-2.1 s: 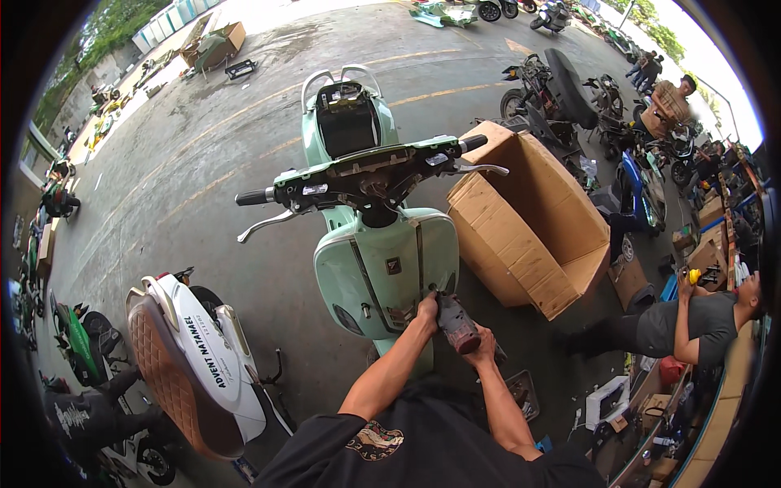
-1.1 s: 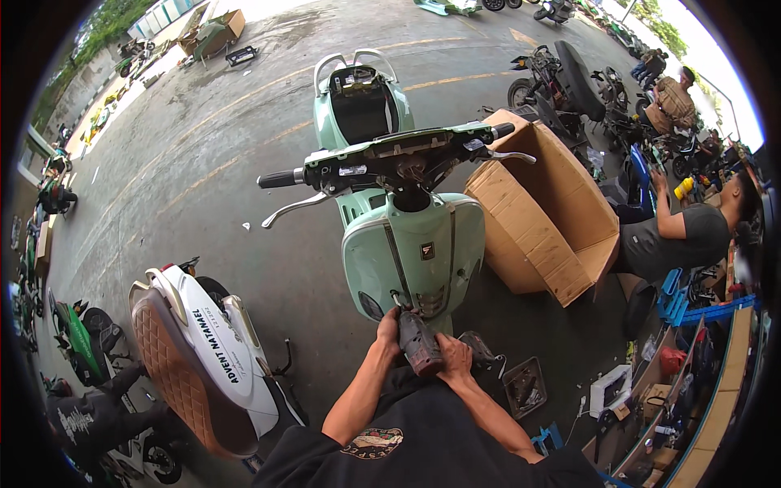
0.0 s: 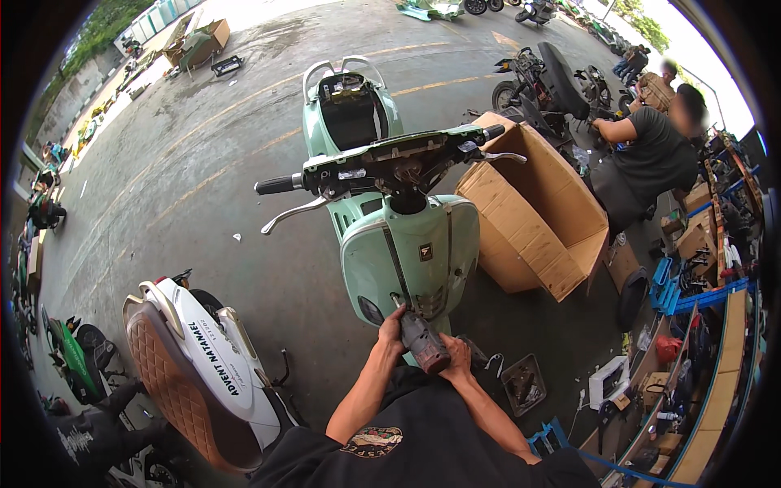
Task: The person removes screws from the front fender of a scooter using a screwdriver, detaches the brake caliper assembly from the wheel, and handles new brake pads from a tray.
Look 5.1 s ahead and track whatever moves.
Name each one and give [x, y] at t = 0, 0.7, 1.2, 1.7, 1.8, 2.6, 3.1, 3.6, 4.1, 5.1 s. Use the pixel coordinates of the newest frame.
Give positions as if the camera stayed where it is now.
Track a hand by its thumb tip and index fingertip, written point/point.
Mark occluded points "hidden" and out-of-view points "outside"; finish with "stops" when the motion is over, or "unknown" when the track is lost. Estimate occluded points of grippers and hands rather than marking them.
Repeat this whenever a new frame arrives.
red and black cordless impact driver: [425, 343] [420, 337] [420, 337] [396, 332] [392, 331] [372, 318] [370, 315] [391, 347] [491, 427] [513, 428]
left hand: [399, 307]/[413, 308] [392, 305]/[409, 302] [389, 304]/[409, 300] [375, 293]/[388, 292] [375, 294]/[388, 295] [363, 282]/[373, 286] [360, 278]/[368, 286] [371, 291]/[377, 295] [400, 346]/[400, 345] [504, 388]/[510, 385]
right hand: [428, 357]/[437, 336] [433, 352]/[435, 331] [435, 345]/[434, 331] [421, 336]/[421, 328] [418, 335]/[420, 329] [404, 329]/[406, 328] [407, 332]/[409, 327] [428, 351]/[424, 342] [472, 427]/[470, 430] [510, 430]/[510, 429]

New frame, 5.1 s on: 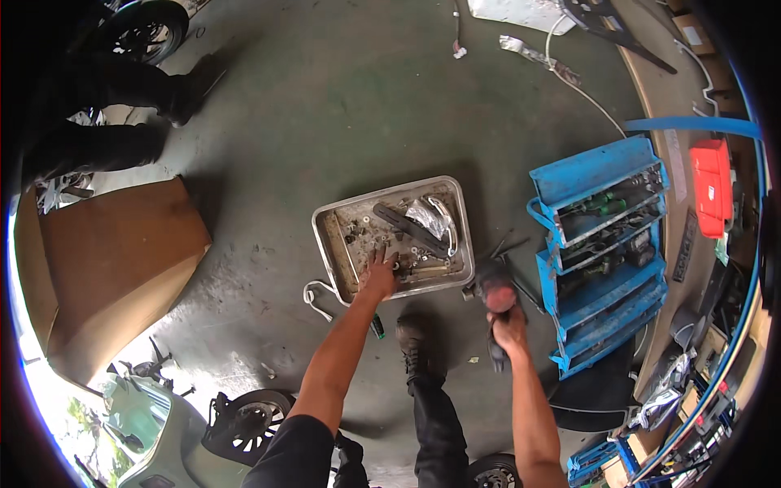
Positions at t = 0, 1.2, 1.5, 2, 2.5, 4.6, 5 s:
red and black cordless impact driver: [497, 296] hidden hidden hidden hidden [449, 211] [449, 211]
left hand: [394, 276]/[395, 253] outside outside outside outside [304, 452]/[299, 442] [274, 460]/[262, 457]
right hand: [493, 311]/[495, 304] [465, 311]/[464, 309] [344, 390]/[341, 382] [218, 473]/[215, 460] [91, 377]/[69, 361] [256, 411]/[227, 409] [244, 409]/[225, 404]

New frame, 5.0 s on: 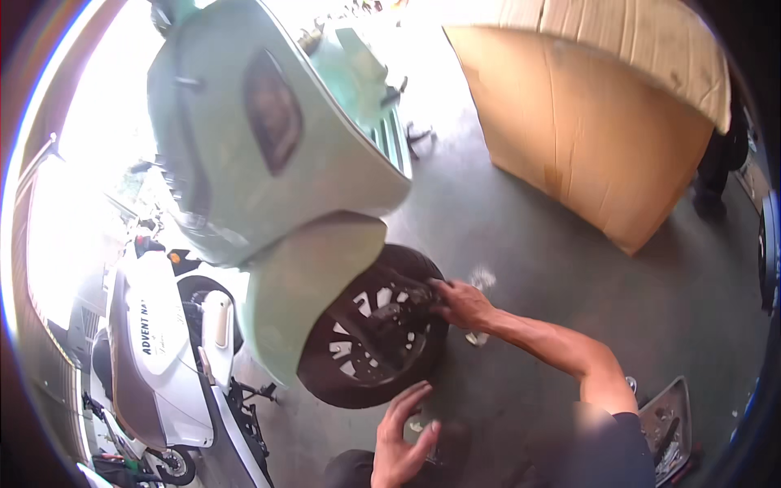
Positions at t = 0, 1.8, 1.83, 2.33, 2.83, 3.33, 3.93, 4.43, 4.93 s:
dark brake caliper assembly: [425, 300] [464, 328] [464, 327] [466, 327] [467, 326] [467, 325] [452, 332] [463, 327] [465, 329]
left hand: [435, 417]/[426, 387] [431, 325]/[440, 290] [437, 324]/[441, 291] [452, 321]/[442, 292] [453, 320]/[440, 291] [452, 317]/[439, 289] [403, 322]/[430, 287] [439, 309]/[444, 295] [440, 307]/[443, 294]
right hand: [437, 307]/[436, 272] [468, 349]/[475, 306] [468, 349]/[474, 308] [470, 346]/[475, 315] [473, 343]/[475, 310] [472, 342]/[474, 309] [467, 358]/[467, 311] [467, 341]/[475, 311] [469, 341]/[475, 311]

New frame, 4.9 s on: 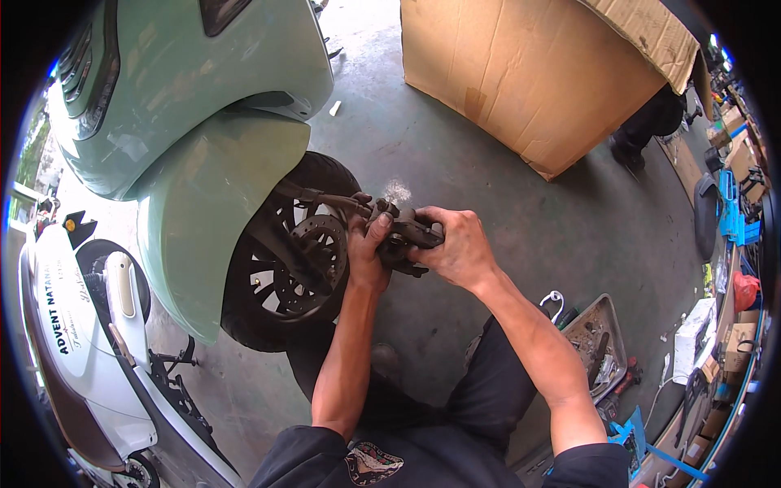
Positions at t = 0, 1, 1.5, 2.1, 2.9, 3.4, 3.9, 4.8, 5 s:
dark brake caliper assembly: [404, 238] [339, 225] [332, 220] [357, 206] stops
new brake pads in plastic wrapper: hidden [609, 368] [604, 367] [578, 320] [543, 301] [525, 305] [524, 305] [505, 294] [495, 297]
left hand: [379, 212]/[377, 200] [308, 203]/[329, 189] [316, 206]/[327, 200] [467, 280]/[463, 248] [508, 314]/[513, 305] [514, 316]/[515, 313] [506, 318]/[499, 323] [477, 293]/[473, 297] [467, 283]/[465, 288]
right hand: [412, 250]/[415, 217] [556, 359]/[557, 360] [586, 369]/[594, 375] [556, 334]/[561, 326] [525, 287]/[522, 290] [512, 285]/[512, 290] [525, 281]/[524, 289] [516, 275]/[509, 286] [496, 278]/[493, 288]

